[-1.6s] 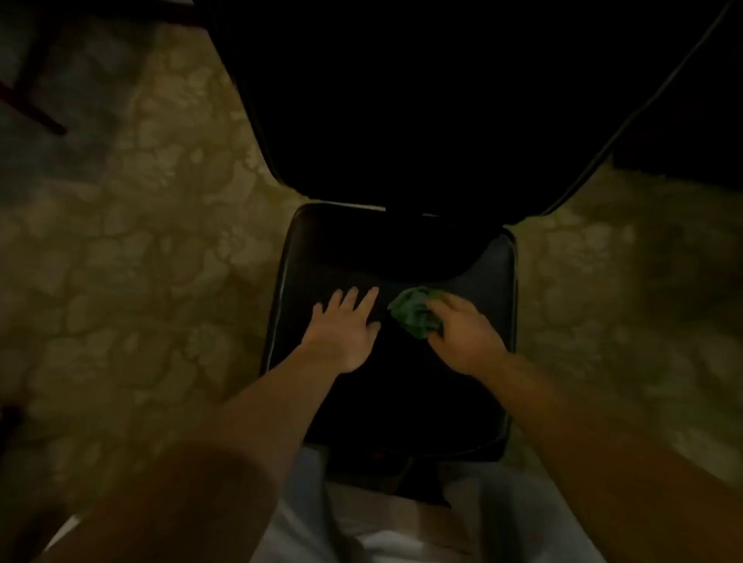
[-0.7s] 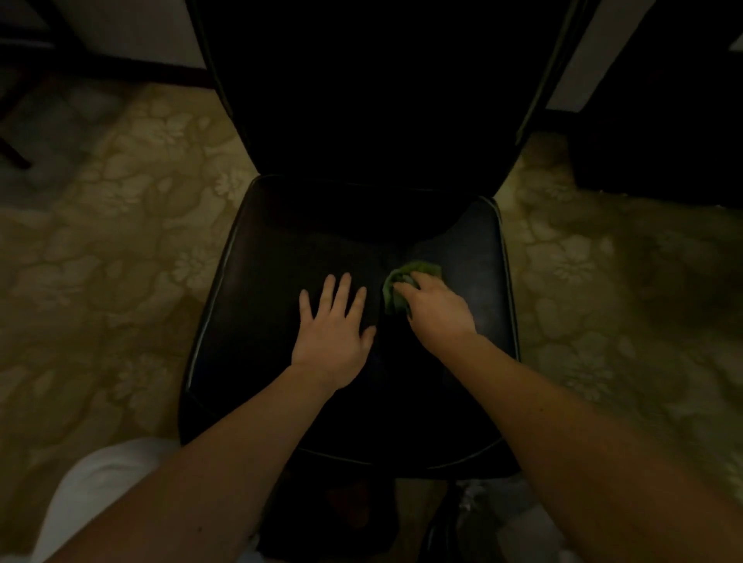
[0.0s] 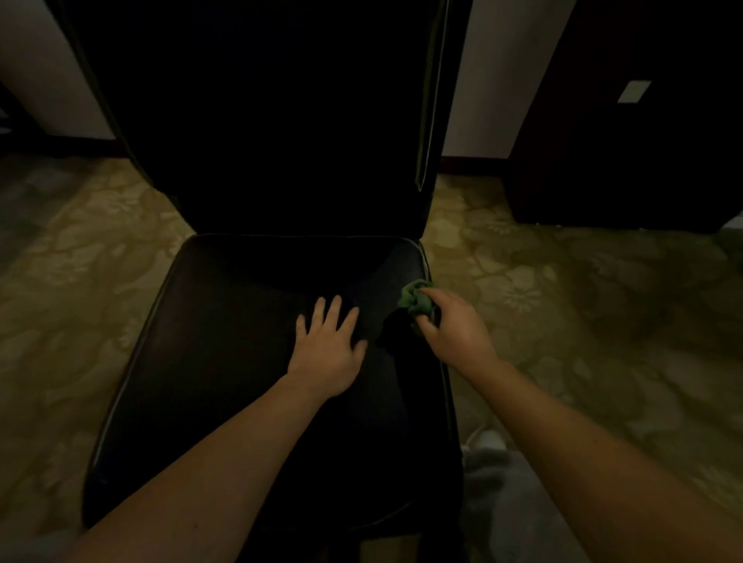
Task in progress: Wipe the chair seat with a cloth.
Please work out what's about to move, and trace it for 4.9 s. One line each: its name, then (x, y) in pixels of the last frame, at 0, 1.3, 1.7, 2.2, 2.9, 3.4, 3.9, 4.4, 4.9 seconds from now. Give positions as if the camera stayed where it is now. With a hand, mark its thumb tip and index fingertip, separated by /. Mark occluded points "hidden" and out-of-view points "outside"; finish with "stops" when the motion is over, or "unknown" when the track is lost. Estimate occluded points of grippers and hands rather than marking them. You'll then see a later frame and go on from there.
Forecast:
green cloth: (417, 298) (411, 264) stops
left hand: (364, 337)/(355, 302) (387, 300)/(379, 270) (390, 300)/(380, 269) (390, 300)/(379, 269) (404, 309)/(382, 271) stops
right hand: (417, 316)/(420, 289) (415, 272)/(413, 253) (419, 277)/(415, 260) (418, 279)/(414, 261) (410, 275)/(417, 258) (413, 280)/(417, 260) (414, 277)/(416, 259) stops

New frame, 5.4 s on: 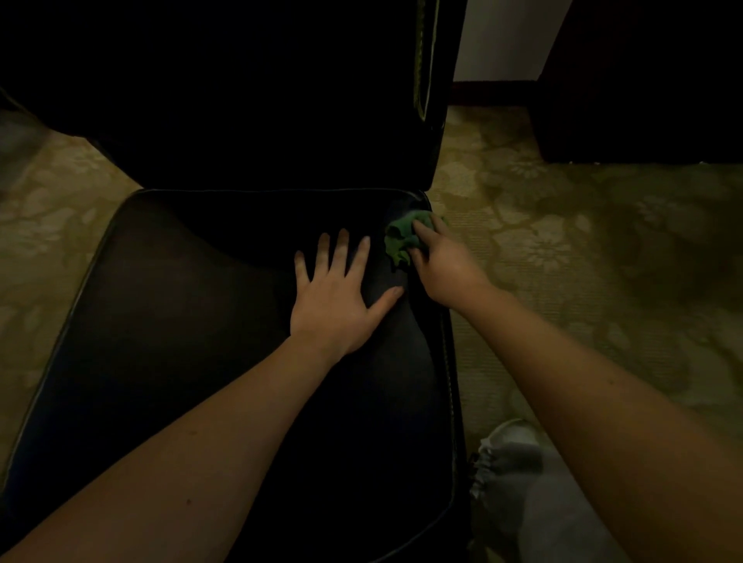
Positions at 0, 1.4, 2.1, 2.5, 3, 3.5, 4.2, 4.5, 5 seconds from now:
green cloth: (409, 236) (419, 270) (414, 262) (416, 270) (418, 281) (421, 296) (416, 276) (420, 300) (419, 303)
left hand: (397, 283)/(363, 233) (398, 312)/(370, 251) (395, 313)/(369, 254) (397, 309)/(372, 253) (397, 335)/(373, 273) (401, 337)/(373, 273) stops
right hand: (412, 247)/(415, 221) (420, 288)/(423, 255) (416, 278)/(421, 243) (414, 287)/(422, 251) (420, 297)/(424, 263) (419, 316)/(424, 278) (419, 293)/(423, 260) (420, 322)/(425, 286) (422, 321)/(428, 285)

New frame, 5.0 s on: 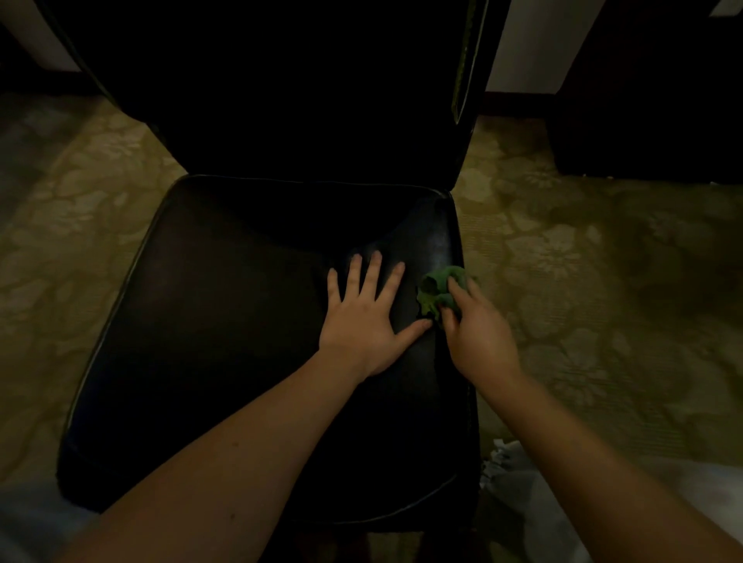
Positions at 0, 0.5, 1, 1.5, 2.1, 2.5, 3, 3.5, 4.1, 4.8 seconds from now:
green cloth: (441, 290) (440, 284) (441, 288) (441, 294) (446, 324) (442, 302) (442, 295) (444, 307) (448, 318) (451, 363)
left hand: (428, 319)/(400, 259) (420, 341)/(397, 278) (421, 373)/(402, 302) (424, 370)/(403, 299) (428, 364)/(405, 296) (428, 362)/(404, 294) (430, 361)/(405, 294) (426, 379)/(401, 309) (426, 391)/(404, 315) (422, 394)/(402, 317)
right hand: (443, 306)/(450, 275) (445, 299)/(451, 268) (444, 303)/(450, 274) (446, 310)/(451, 279) (450, 344)/(452, 306) (445, 320)/(449, 288) (448, 314)/(453, 282) (449, 323)/(451, 292) (454, 337)/(451, 304) (454, 382)/(455, 341)

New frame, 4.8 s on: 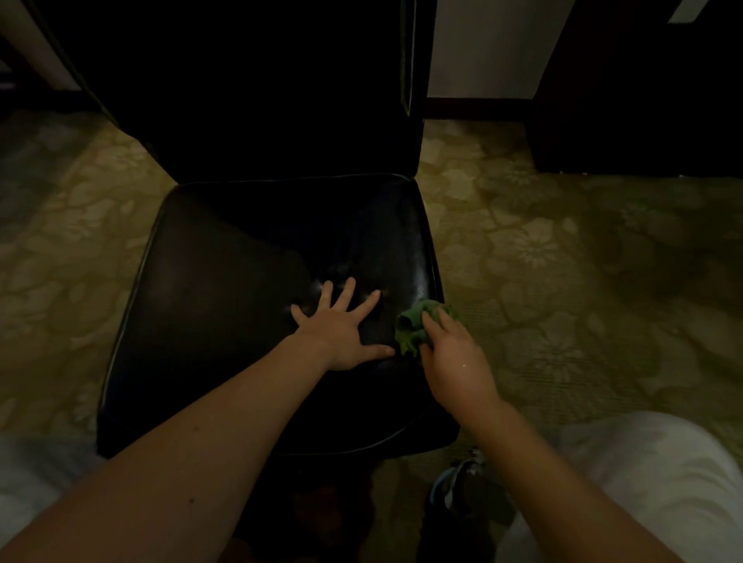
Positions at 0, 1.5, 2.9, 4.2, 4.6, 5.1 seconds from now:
green cloth: (421, 325) (417, 320) (436, 344) (462, 303) (468, 309) (460, 300)
black leather swivel chair: (288, 246) (277, 258) (273, 254) (266, 254) (261, 252) (258, 249)
left hand: (395, 350)/(379, 289) (393, 381)/(376, 315) (410, 358)/(385, 299) (402, 346)/(408, 300) (405, 339)/(408, 295) (415, 325)/(412, 281)
right hand: (423, 340)/(425, 308) (424, 334)/(425, 309) (441, 360)/(444, 326) (454, 316)/(461, 289) (455, 326)/(467, 297) (445, 323)/(445, 291)

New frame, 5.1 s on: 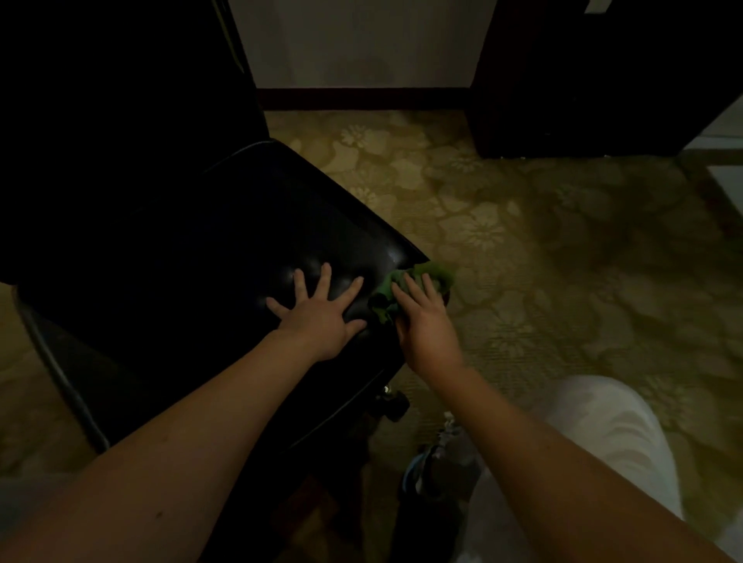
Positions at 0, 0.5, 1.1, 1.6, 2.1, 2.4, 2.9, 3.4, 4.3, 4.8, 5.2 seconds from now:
green cloth: (410, 289) (412, 262) (412, 252) (403, 246) (403, 239) (406, 242) (397, 252) (399, 256) (398, 262) stops
black leather swivel chair: (188, 255) (181, 259) (183, 259) (174, 269) (168, 273) (169, 274) (170, 278) (168, 277) (170, 276) (168, 275) (170, 282)
left hand: (366, 319)/(360, 275) (373, 301)/(361, 258) (369, 301)/(360, 256) (349, 310)/(346, 269) (351, 303)/(346, 264) (351, 303)/(346, 264) (354, 295)/(347, 258) (356, 289)/(347, 253) (355, 285)/(345, 250) (357, 284)/(345, 248) (336, 311)/(326, 268)
right hand: (396, 314)/(394, 282) (395, 272)/(422, 239) (405, 272)/(406, 242) (398, 268)/(396, 240) (398, 255)/(398, 229) (404, 256)/(402, 230) (394, 267)/(393, 241) (396, 270)/(396, 244) (394, 274)/(393, 249) stops

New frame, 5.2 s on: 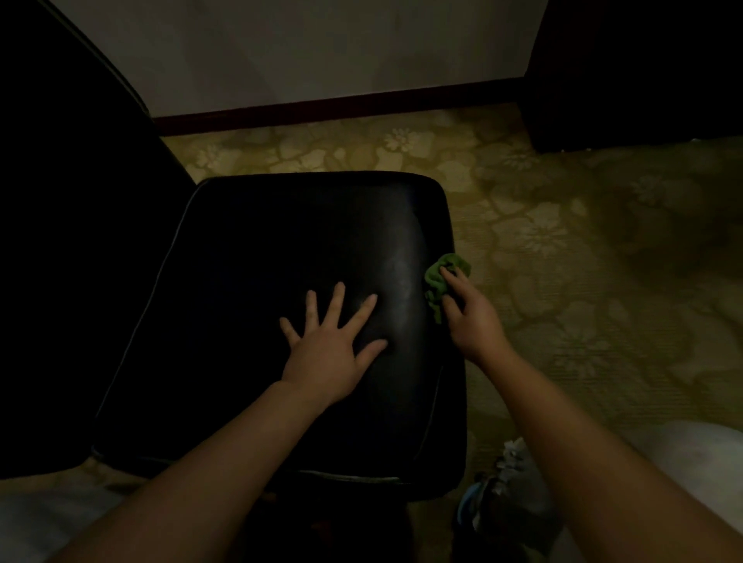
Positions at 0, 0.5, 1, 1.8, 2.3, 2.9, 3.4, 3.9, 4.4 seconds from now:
green cloth: (446, 282) (443, 272) (441, 272) (438, 290) (441, 291) (445, 314) (444, 322) stops
black leather swivel chair: (218, 312) (212, 312) (209, 319) (208, 322) (211, 321) (210, 324) (211, 327) (207, 327) (196, 330)
left hand: (385, 339)/(373, 291) (389, 330)/(373, 285) (392, 320)/(374, 279) (394, 308)/(374, 272) (395, 308)/(373, 271) (381, 342)/(374, 300) (379, 354)/(372, 308) (377, 355)/(371, 311) (361, 388)/(354, 338)
right hand: (443, 297)/(442, 268) (439, 285)/(439, 258) (436, 286)/(436, 260) (437, 307)/(431, 276) (441, 309)/(436, 277) (446, 333)/(438, 299) (441, 341)/(438, 305) (441, 344)/(436, 308) (438, 353)/(434, 314)

